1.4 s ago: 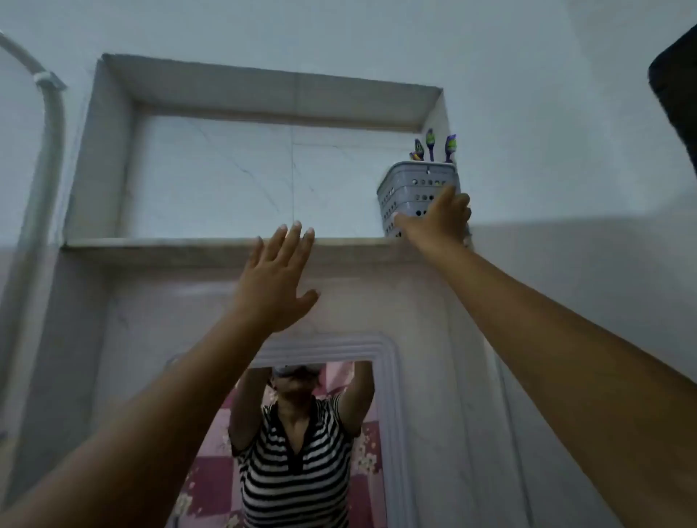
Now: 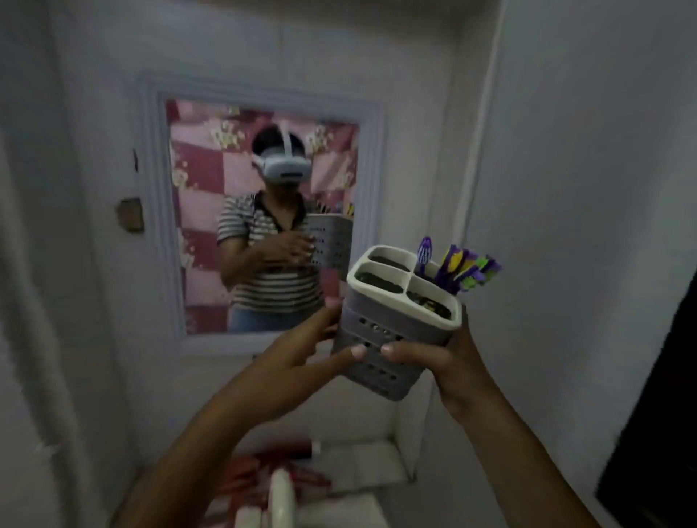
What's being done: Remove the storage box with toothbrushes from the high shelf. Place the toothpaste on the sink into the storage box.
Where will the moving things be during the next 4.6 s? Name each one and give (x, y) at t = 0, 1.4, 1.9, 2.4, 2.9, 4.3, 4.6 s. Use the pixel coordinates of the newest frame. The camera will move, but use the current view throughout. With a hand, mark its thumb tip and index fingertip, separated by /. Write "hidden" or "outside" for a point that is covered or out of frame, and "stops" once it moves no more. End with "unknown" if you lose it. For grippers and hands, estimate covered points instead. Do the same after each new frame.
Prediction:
gray perforated toothbrush storage box: (396, 324) (341, 520) (341, 517) (339, 524) stops
wide red toothpaste tube: hidden (246, 464) (308, 431) (330, 455) (335, 461) stops
red and blue toothpaste tube with white cap: (285, 452) (285, 452) (288, 455) (290, 459) (292, 462) (318, 527) (318, 527)
left hand: (367, 344)/(372, 299) (247, 480)/(242, 455) (300, 452)/(306, 431) (343, 430)/(352, 420) (282, 463)/(283, 453) (253, 442)/(252, 437) (234, 503)/(213, 496)
right hand: (388, 355)/(408, 293) outside/(351, 524) outside/(346, 516) outside/(353, 505) outside/(342, 513) stops

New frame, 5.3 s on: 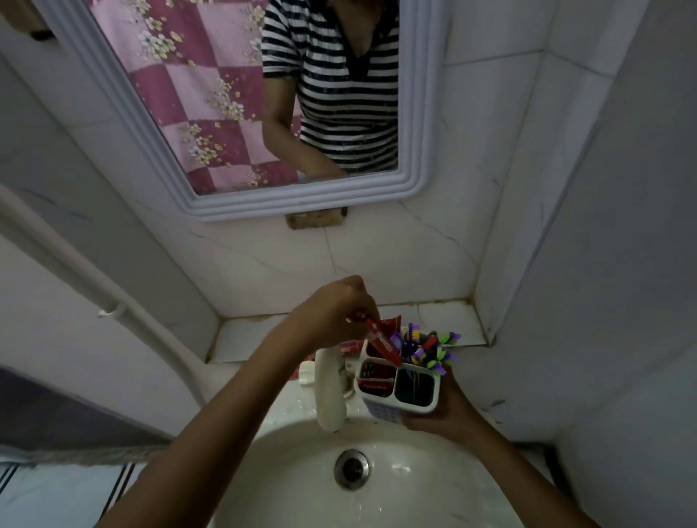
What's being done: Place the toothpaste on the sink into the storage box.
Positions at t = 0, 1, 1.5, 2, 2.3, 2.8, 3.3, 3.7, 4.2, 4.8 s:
long red toothpaste tube: (346, 348) (332, 347) (338, 299) (398, 359) (405, 356) (371, 318) (357, 351) (374, 339) (377, 372) (377, 372)
left hand: (370, 327)/(377, 316) (323, 351)/(320, 343) (334, 304)/(336, 283) (355, 331)/(363, 325) (380, 366)/(376, 351) (352, 302)/(351, 298) (376, 318)/(374, 313) (380, 310)/(378, 306) (358, 332)/(360, 327) (277, 375)/(272, 370)

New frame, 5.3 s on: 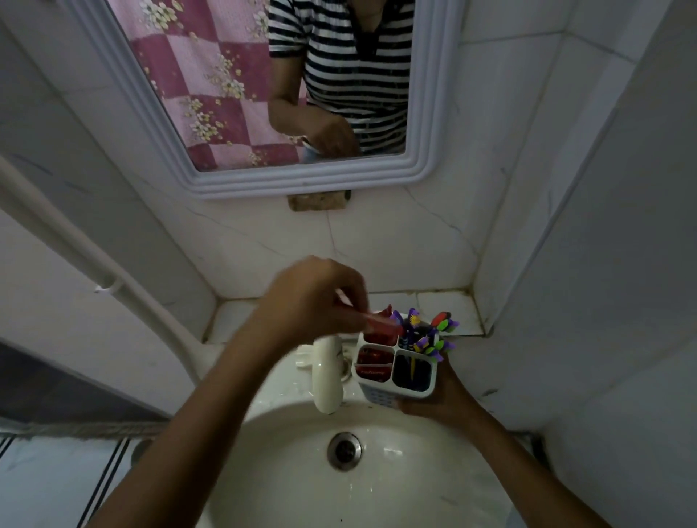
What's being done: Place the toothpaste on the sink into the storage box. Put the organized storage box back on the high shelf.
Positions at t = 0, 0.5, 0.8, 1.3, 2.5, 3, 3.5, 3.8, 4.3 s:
gray perforated toothbrush storage box: (397, 364) (396, 363) (397, 361) (397, 362) (402, 368) (426, 241) hidden hidden hidden
small red toothpaste tube: (350, 317) (350, 317) (345, 317) (338, 269) hidden (492, 186) hidden hidden hidden
glossy red toothpaste tube: (372, 320) (412, 371) (412, 371) (412, 371) (412, 371) (412, 371) hidden hidden hidden
left hand: (377, 317)/(367, 306) (376, 289)/(373, 287) (338, 326)/(339, 310) (325, 252)/(327, 246) (400, 327)/(399, 322) (332, 193)/(378, 188) unknown
right hand: (395, 407)/(413, 351) (396, 402)/(407, 352) (395, 401)/(408, 350) (396, 402)/(410, 349) (398, 406)/(424, 342) (410, 273)/(488, 175) unknown

